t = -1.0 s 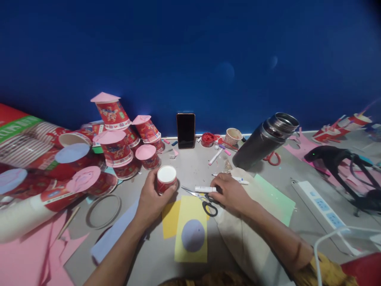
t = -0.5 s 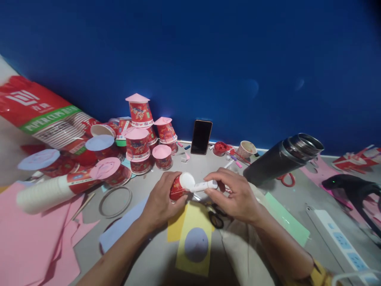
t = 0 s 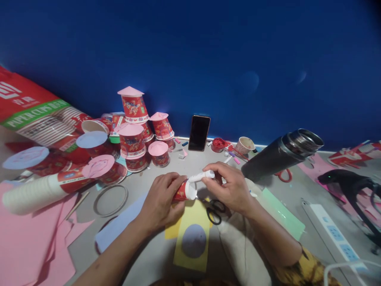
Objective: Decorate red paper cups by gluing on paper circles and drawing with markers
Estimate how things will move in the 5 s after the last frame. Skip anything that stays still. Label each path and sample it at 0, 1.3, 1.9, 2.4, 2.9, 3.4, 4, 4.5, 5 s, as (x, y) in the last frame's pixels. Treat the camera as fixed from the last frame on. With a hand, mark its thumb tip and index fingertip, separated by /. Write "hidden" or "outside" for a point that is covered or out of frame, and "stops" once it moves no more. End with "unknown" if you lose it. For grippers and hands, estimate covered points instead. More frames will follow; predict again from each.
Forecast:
red paper cup: (185, 191) (180, 186) (177, 187) (186, 195) (179, 187) (180, 183) (172, 179) (174, 183) (174, 183)
white glue stick: (202, 176) (197, 193) (203, 195) (203, 184) (208, 175) (200, 185) (207, 167) (211, 167) (208, 169)
left hand: (180, 196)/(187, 179) (181, 194)/(182, 175) (181, 195)/(182, 178) (183, 200)/(191, 182) (181, 193)/(182, 174) (180, 190)/(180, 172) (179, 184)/(168, 168) (177, 205)/(178, 200) (180, 257)/(208, 223)
right hand: (205, 175)/(203, 174) (198, 191)/(195, 190) (201, 194)/(196, 192) (207, 181)/(205, 182) (213, 170)/(213, 174) (204, 182)/(203, 183) (212, 170)/(212, 168) (214, 168)/(214, 167) (212, 170)/(213, 172)

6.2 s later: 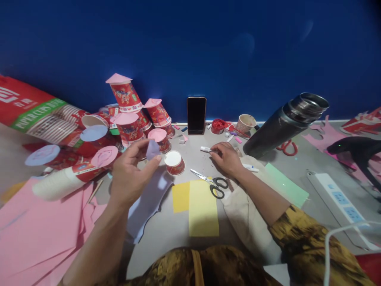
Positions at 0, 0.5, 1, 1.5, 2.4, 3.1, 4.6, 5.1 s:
lavender paper circle cone: (153, 151) (173, 157) (175, 157) (173, 160) (173, 159) (172, 160) (174, 159) (176, 161)
left hand: (160, 156)/(154, 142) (175, 159)/(174, 148) (169, 159)/(167, 148) (162, 156)/(163, 156) (166, 155)/(163, 165) (166, 154)/(162, 164) (169, 162)/(170, 153) (173, 163)/(174, 154)
right hand: (212, 153)/(211, 152) (213, 151)/(212, 152) (203, 156)/(201, 154) (182, 161)/(178, 148) (175, 170)/(171, 151) (176, 174)/(169, 148) (182, 156)/(179, 148) (176, 149)/(178, 149)

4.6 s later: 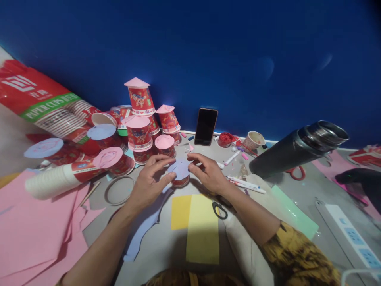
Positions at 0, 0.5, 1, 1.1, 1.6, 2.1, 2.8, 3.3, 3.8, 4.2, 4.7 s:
left hand: (175, 172)/(176, 161) (178, 173)/(179, 164) (176, 172)/(177, 159) (174, 172)/(178, 161) (174, 172)/(176, 163) (173, 172)/(172, 169) (173, 170)/(169, 168) (175, 173)/(172, 159) (176, 174)/(172, 159) (181, 182)/(177, 158) (180, 181)/(178, 159)
right hand: (188, 167)/(185, 157) (183, 159)/(184, 158) (188, 161)/(185, 156) (187, 167)/(183, 159) (185, 174)/(184, 158) (184, 176)/(183, 160) (180, 178)/(183, 156) (177, 182)/(183, 155) (184, 177)/(187, 156) (188, 167)/(191, 157) (187, 165)/(190, 158)

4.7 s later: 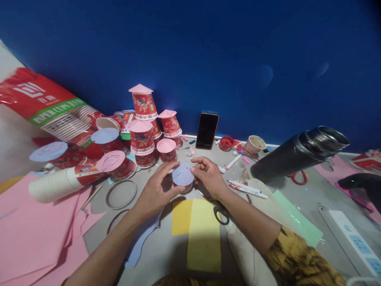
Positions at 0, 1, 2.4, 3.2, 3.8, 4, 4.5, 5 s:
left hand: (182, 185)/(180, 164) (178, 170)/(173, 175) (173, 172)/(175, 172) (174, 176)/(176, 172) (174, 176)/(176, 173) (175, 177)/(176, 166) (178, 179)/(179, 164) (181, 190)/(176, 157)
right hand: (189, 169)/(192, 162) (186, 178)/(183, 168) (185, 178)/(182, 168) (185, 178)/(182, 168) (180, 185)/(182, 166) (184, 183)/(186, 163) (182, 184)/(182, 164) (195, 171)/(194, 159)

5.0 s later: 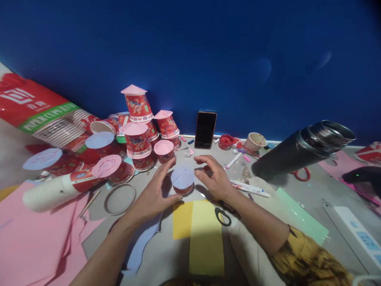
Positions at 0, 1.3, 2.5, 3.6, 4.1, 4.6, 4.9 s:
left hand: (181, 192)/(174, 159) (175, 179)/(177, 164) (179, 182)/(178, 166) stops
right hand: (194, 173)/(192, 160) (185, 180)/(185, 165) (184, 180)/(185, 167) (183, 183)/(182, 166) stops

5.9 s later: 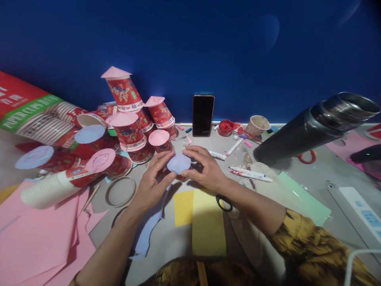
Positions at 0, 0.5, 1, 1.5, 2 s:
red paper cup: (181, 176) (181, 173) (179, 173) (145, 181) (28, 126)
lavender paper circle cone: (179, 163) (178, 163) (176, 164) (128, 174) outside
left hand: (176, 172)/(175, 154) (179, 171)/(168, 149) (182, 172)/(163, 147) (136, 183)/(107, 157) (8, 119)/outside
right hand: (181, 171)/(181, 151) (194, 157)/(192, 149) (197, 155)/(193, 149) (197, 158)/(193, 151) (197, 159)/(192, 153)

